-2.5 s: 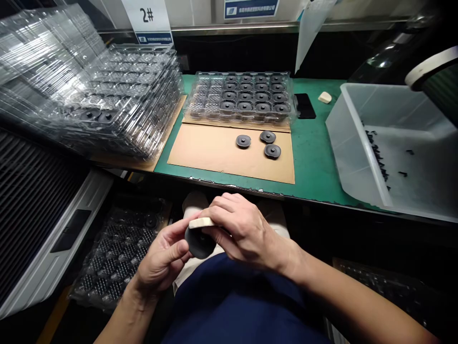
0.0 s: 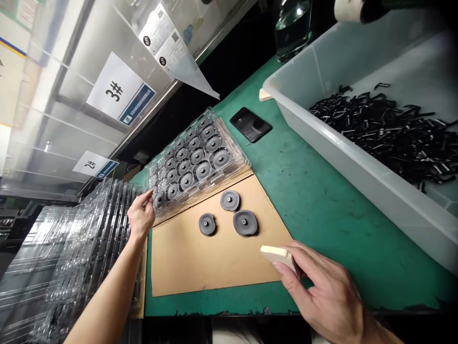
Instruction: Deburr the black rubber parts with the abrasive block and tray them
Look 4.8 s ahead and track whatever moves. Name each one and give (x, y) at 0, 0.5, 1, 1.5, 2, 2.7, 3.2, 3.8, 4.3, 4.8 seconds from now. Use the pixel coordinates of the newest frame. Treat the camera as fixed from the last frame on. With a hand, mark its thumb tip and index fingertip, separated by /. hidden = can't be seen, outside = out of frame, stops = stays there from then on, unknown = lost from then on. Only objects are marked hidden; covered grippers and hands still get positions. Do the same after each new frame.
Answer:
cream abrasive block: (278, 257) (275, 256) (279, 259) outside outside outside outside outside outside outside
black rubber disc: (208, 225) (210, 226) (222, 342) outside outside outside outside outside outside outside
left hand: (154, 197)/(154, 192) (215, 235)/(209, 212) outside/(228, 319) outside outside outside outside outside outside outside
right hand: (279, 261)/(274, 258) (278, 261)/(286, 269) (273, 269)/(282, 253) outside outside outside outside outside outside outside

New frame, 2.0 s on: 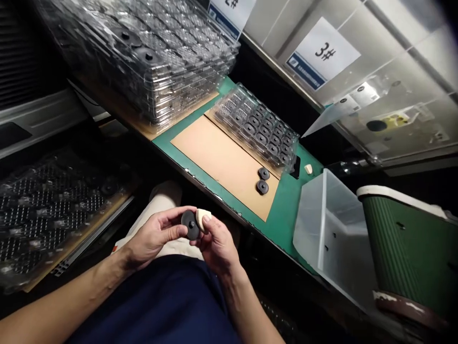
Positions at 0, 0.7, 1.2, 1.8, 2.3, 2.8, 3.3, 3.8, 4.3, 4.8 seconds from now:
cream abrasive block: (203, 219) (220, 221) (222, 221) (218, 235) (219, 223) (211, 239) (214, 234) (217, 230) (219, 220) (198, 240)
black rubber disc: (190, 225) (194, 215) (197, 218) (197, 224) (194, 225) (196, 220) (191, 217) (192, 216) (198, 222) (189, 249)
left hand: (188, 225)/(195, 207) (200, 222)/(200, 195) (204, 226)/(203, 195) (200, 224)/(206, 201) (193, 210)/(204, 204) (195, 210)/(203, 201) (193, 207)/(202, 199) (194, 208)/(201, 199) (196, 214)/(204, 205) (196, 220)/(204, 234)
right hand: (205, 214)/(194, 215) (218, 227)/(214, 230) (221, 224)/(217, 230) (217, 233)/(211, 236) (218, 231)/(215, 236) (211, 236)/(210, 247) (215, 230)/(214, 240) (218, 227)/(216, 235) (218, 228)/(210, 226) (208, 238)/(196, 230)

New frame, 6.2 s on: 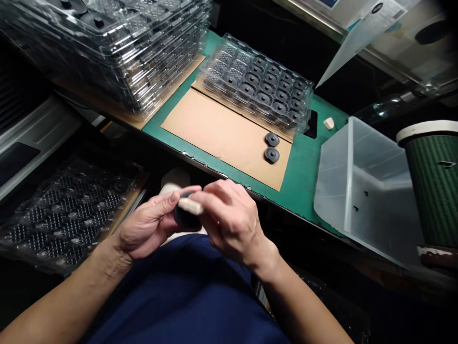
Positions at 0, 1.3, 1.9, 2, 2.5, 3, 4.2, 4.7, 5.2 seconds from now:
cream abrasive block: (190, 205) (198, 201) (203, 190) (206, 199) (207, 199) (201, 198) (205, 202) (212, 194) (251, 164)
black rubber disc: (187, 214) (183, 211) (189, 198) (187, 191) (185, 190) (185, 210) (195, 191) (188, 195) (186, 208)
left hand: (183, 194)/(194, 192) (178, 193)/(194, 190) (183, 192)/(189, 179) (186, 197)/(183, 171) (186, 204)/(176, 169) (177, 192)/(194, 188) (193, 212)/(189, 175) (182, 198)/(184, 173) (188, 198)/(196, 186)
right hand: (200, 208)/(193, 206) (198, 206)/(198, 205) (202, 199)/(198, 199) (201, 197)/(204, 207) (203, 200)/(208, 212) (202, 202)/(201, 203) (203, 204)/(202, 215) (212, 196)/(220, 207) (249, 162)/(254, 172)

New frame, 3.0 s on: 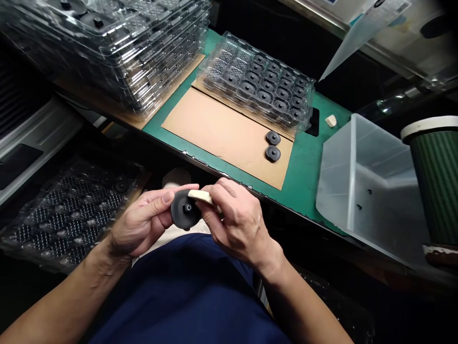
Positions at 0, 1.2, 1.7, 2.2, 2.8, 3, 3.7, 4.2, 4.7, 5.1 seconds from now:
cream abrasive block: (201, 197) (205, 200) (212, 193) (252, 162) stops
black rubber disc: (185, 208) (195, 190) (189, 194) (186, 207) (192, 207) (183, 215) (196, 202) (201, 202) (201, 206) (195, 202)
left hand: (177, 191)/(195, 187) (194, 210)/(189, 173) (182, 197)/(184, 172) (188, 197)/(196, 185) (208, 209)/(206, 193) (202, 196)/(198, 200) (199, 196)/(202, 180) (209, 210)/(207, 181) (211, 214)/(211, 183) (206, 209)/(202, 187)
right hand: (202, 201)/(201, 201) (203, 202)/(203, 213) (212, 195)/(221, 205) (250, 161)/(255, 170) stops

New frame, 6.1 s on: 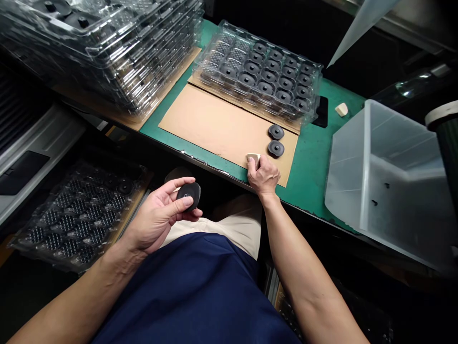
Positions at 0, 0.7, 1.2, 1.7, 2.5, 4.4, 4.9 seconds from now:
black rubber disc: (189, 197) (194, 199) (194, 202) (192, 197) (194, 198) (234, 58) (235, 61)
left hand: (198, 197)/(195, 180) (194, 197)/(196, 182) (194, 198)/(192, 187) (190, 193)/(184, 185) (174, 206)/(181, 210) (250, 48)/(244, 47) (293, 119)/(310, 115)
right hand: (251, 158)/(256, 165) (251, 159)/(256, 165) (251, 158)/(256, 165) (251, 159)/(256, 164) (252, 159)/(257, 166) (265, 154)/(259, 160) (263, 155)/(257, 162)

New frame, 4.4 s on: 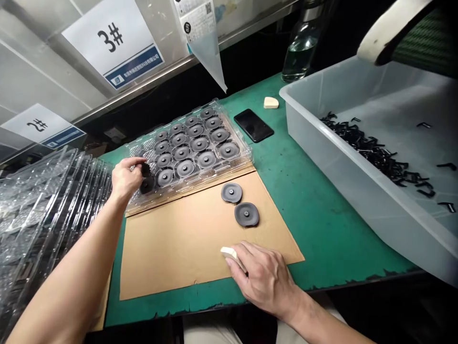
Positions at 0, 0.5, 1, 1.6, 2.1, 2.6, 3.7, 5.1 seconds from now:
cream abrasive block: (232, 255) (230, 254) (234, 257) outside outside outside outside hidden
black rubber disc: (247, 214) (247, 214) (247, 223) outside outside outside outside hidden
left hand: (145, 160)/(142, 162) (221, 207)/(231, 190) (260, 233)/(256, 221) outside outside unknown
right hand: (234, 255)/(236, 263) (233, 254)/(237, 260) (230, 256)/(232, 250) outside unknown

